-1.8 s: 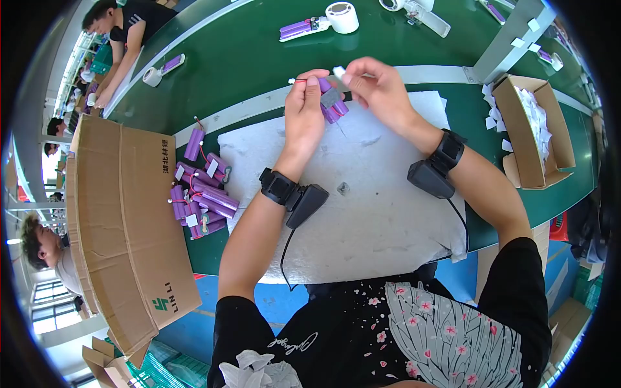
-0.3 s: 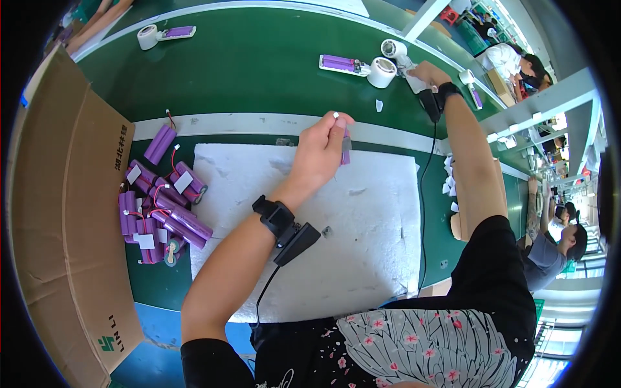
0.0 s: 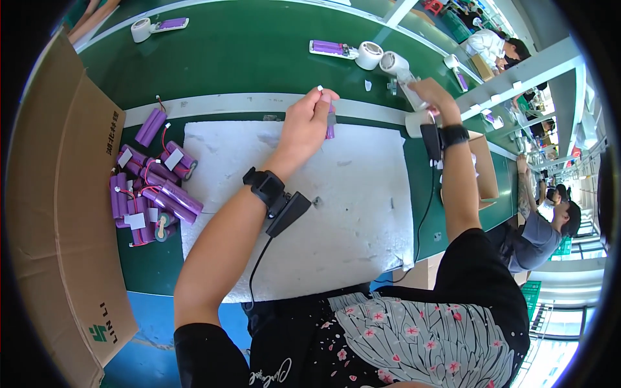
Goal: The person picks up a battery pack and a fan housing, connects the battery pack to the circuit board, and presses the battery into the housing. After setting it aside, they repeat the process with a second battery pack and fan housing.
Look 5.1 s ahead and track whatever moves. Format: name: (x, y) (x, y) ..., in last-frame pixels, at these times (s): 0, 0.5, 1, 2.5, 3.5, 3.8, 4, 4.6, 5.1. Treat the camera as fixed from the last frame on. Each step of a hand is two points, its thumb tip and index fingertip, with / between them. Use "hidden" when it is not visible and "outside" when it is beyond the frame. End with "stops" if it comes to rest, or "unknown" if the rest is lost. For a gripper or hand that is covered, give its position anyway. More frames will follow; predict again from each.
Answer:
purple battery pack: (330, 120) (314, 113) (351, 124) (389, 157) (359, 186) (358, 186) (352, 192) hidden hidden
white fan housing: (404, 80) (411, 113) (343, 167) (343, 167) (342, 166) (342, 164) (341, 162) (341, 179) (346, 181)
left hand: (326, 94)/(333, 99) (304, 85)/(319, 91) (336, 94)/(336, 83) (334, 183)/(334, 161) (327, 182)/(336, 171) (322, 181)/(336, 171) (325, 183)/(336, 175) (320, 189)/(325, 182) (344, 190)/(342, 182)
right hand: (405, 83)/(416, 92) (422, 127)/(425, 133) (369, 151)/(378, 116) (391, 149)/(390, 129) (343, 187)/(346, 181) (344, 185)/(348, 179) (338, 189)/(340, 182) (353, 181)/(351, 190) (345, 190)/(352, 191)

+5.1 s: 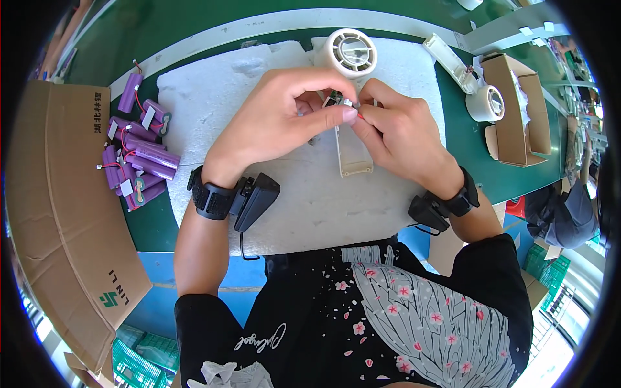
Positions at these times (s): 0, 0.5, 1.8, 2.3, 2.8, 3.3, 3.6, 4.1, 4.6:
purple battery pack: hidden (389, 121) (388, 114) (385, 119) (381, 126) (384, 122) (383, 121) (380, 122) (379, 129)
small green circuit board: (337, 100) (321, 118) (330, 90) (339, 92) (350, 88) (352, 87) (356, 88) (356, 89) (351, 89)
left hand: (347, 119)/(345, 108) (344, 103)/(336, 105) (328, 113)/(330, 87) (325, 109)/(347, 82) (324, 103)/(347, 76) (333, 102)/(344, 80) (333, 101)/(346, 80) (333, 102)/(342, 84) (334, 107)/(342, 82)
right hand: (354, 119)/(364, 120) (356, 109)/(356, 100) (352, 113)/(352, 107) (350, 116)/(349, 104) (351, 106)/(356, 76) (352, 104)/(356, 73) (353, 104)/(351, 73) (354, 101)/(349, 74) (353, 97)/(349, 74)

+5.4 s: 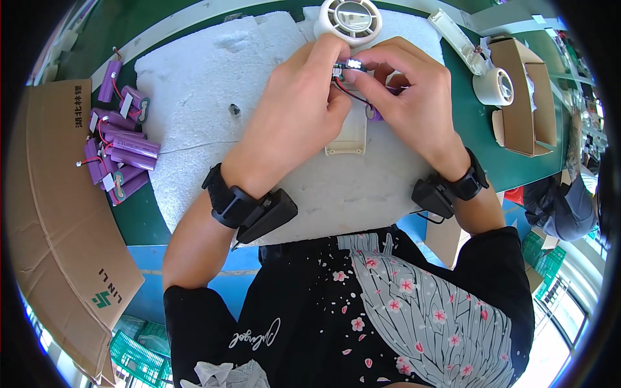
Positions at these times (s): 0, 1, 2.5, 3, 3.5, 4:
purple battery pack: (382, 103) (388, 98) (411, 111) (401, 97) (406, 101) (367, 110)
white fan housing: (348, 87) (348, 93) (351, 89) (337, 74) stops
small green circuit board: (348, 68) (346, 73) (349, 77) (333, 60) (336, 63) (345, 60)
left hand: (337, 85)/(345, 53) (331, 90)/(341, 63) (329, 90)/(353, 72) (323, 72)/(339, 50) (340, 78)/(344, 52) (322, 72)/(336, 50)
right hand: (352, 74)/(357, 61) (355, 80)/(353, 61) (382, 112)/(365, 76) (407, 127)/(354, 58) (427, 151)/(363, 63) (378, 155)/(352, 77)

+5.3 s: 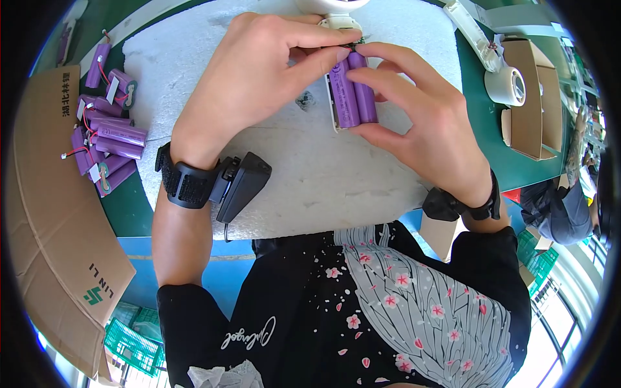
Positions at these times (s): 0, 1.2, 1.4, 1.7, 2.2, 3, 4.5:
purple battery pack: (352, 91) (358, 90) (357, 79) outside stops
white fan housing: (344, 58) (352, 51) (349, 38) outside stops
purple battery pack: (120, 88) (120, 88) (120, 88) (120, 88) (120, 88) (113, 34) (380, 75)
white fan housing: (492, 62) (492, 62) (492, 62) (492, 62) (492, 62) (444, 16) (351, 43)
left hand: (325, 54)/(346, 32) (336, 85)/(349, 43) (340, 58)/(347, 16) (324, 26)/(322, 2) outside (103, 27)/(112, 3) (335, 80)/(337, 63)
right hand: (365, 121)/(357, 80) (362, 125)/(348, 65) (357, 108)/(348, 52) (359, 17)/outside (439, 13)/outside (449, 42)/outside (354, 76)/(361, 64)

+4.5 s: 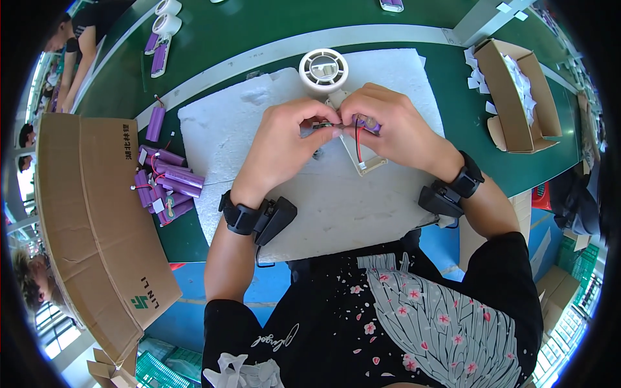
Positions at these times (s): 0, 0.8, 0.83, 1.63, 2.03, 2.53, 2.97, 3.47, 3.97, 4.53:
purple battery pack: (367, 123) (363, 125) (363, 125) (367, 123) (373, 113) (376, 111) (380, 112) (374, 118) stops
white fan housing: (340, 105) (337, 108) (337, 108) (339, 116) (343, 121) stops
left hand: (336, 134)/(335, 121) (317, 136)/(327, 122) (317, 137)/(327, 122) (342, 140)/(340, 123) (331, 140)/(337, 123) (344, 135)/(334, 125) (335, 116)/(333, 113) (331, 123)/(331, 117) (329, 133)/(332, 118) (323, 134)/(328, 106)
right hand: (349, 128)/(350, 118) (346, 132)/(340, 116) (346, 132)/(339, 116) (348, 135)/(334, 103) (350, 125)/(339, 96) (353, 111)/(345, 101) (348, 121)/(343, 111) (346, 128)/(338, 119) stops

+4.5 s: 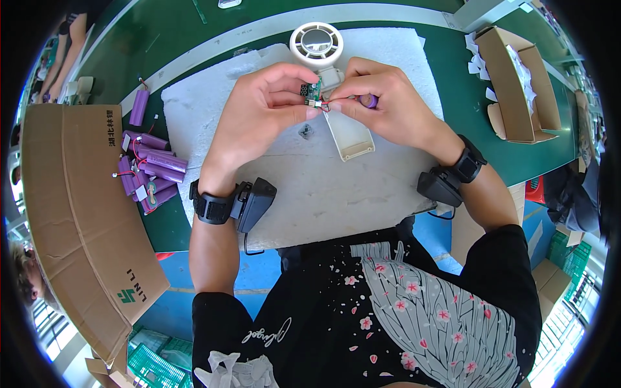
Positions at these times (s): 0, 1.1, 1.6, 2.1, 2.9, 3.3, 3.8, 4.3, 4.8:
purple battery pack: (368, 100) (369, 101) (368, 99) (369, 106) (365, 95) (366, 94) (363, 92) (369, 86) (372, 91)
small green circuit board: (312, 92) (315, 87) (315, 87) (322, 86) (334, 83) (336, 84) (336, 85) (331, 87) (336, 91)
left hand: (314, 113)/(320, 83) (314, 109)/(315, 80) (318, 108)/(318, 81) (318, 106)/(324, 77) (315, 102)/(318, 80) (317, 100)/(320, 79) (312, 98)/(320, 80) (325, 106)/(325, 84) (334, 106)/(324, 85)
right hand: (338, 108)/(332, 101) (338, 107)/(333, 101) (339, 104)/(338, 101) (338, 110)/(336, 103) (334, 98)/(335, 71) (335, 96)/(330, 69) (334, 95)/(329, 71) (341, 88)/(341, 76) (346, 94)/(343, 81)

